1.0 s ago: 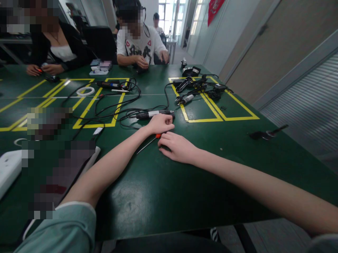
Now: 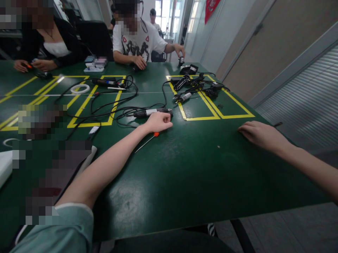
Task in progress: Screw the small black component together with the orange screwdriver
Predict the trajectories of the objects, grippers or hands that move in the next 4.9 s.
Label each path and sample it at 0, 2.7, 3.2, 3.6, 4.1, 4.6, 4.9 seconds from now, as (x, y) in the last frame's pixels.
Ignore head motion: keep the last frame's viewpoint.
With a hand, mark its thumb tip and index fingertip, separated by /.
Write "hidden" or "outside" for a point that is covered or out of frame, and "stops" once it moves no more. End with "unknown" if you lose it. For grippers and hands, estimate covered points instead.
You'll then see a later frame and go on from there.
right hand: (240, 131)/(237, 134) (242, 124)/(240, 125) unknown

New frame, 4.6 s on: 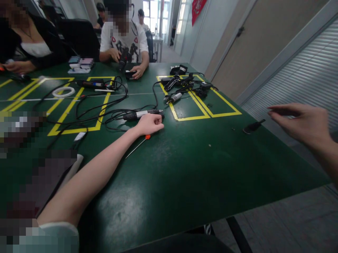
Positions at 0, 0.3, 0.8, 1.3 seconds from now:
right hand: (269, 114)/(265, 113) (265, 118)/(263, 118) (249, 125)/(249, 126) (249, 125)/(248, 126)

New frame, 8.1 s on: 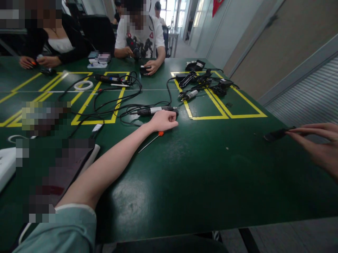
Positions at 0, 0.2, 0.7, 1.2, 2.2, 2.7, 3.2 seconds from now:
right hand: (288, 132)/(288, 133) (287, 133)/(287, 136) (286, 136)/(284, 137) (280, 134)/(276, 134) (278, 136)/(277, 135) (275, 137)/(277, 138) (275, 134)/(278, 134)

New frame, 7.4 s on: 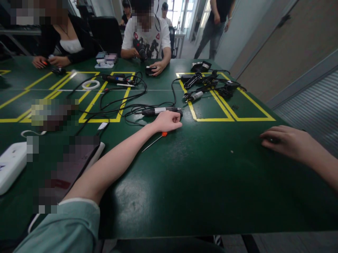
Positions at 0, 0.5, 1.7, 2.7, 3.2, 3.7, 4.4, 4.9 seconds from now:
small black component: (274, 140) (282, 138) stops
right hand: (261, 138)/(261, 141) (286, 137)/(285, 136) (290, 141)/(285, 139) (283, 139)/(281, 137) (283, 139)/(281, 137) (286, 138)/(282, 137) (280, 136)/(278, 135) (289, 137)/(284, 137)

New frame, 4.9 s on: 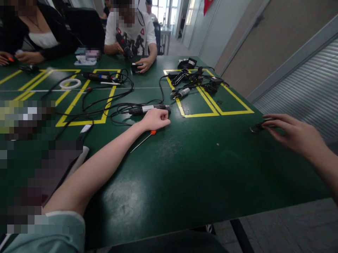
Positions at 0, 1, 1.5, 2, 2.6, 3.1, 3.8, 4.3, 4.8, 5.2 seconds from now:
orange and black screwdriver: (152, 134) (152, 134) (152, 134) (152, 134) (152, 134) (152, 134) (155, 141) (176, 135) (184, 123) (189, 127)
small black component: (259, 126) hidden hidden (259, 125) (261, 124) (261, 123) (270, 159) (204, 164) (174, 139) (170, 140)
left hand: (166, 122)/(163, 123) (166, 122)/(164, 123) (166, 122)/(164, 123) (167, 122)/(163, 123) (167, 122)/(163, 123) (168, 124)/(163, 123) (174, 137)/(170, 132) (206, 114)/(196, 111) (208, 91)/(196, 89) (213, 97)/(199, 96)

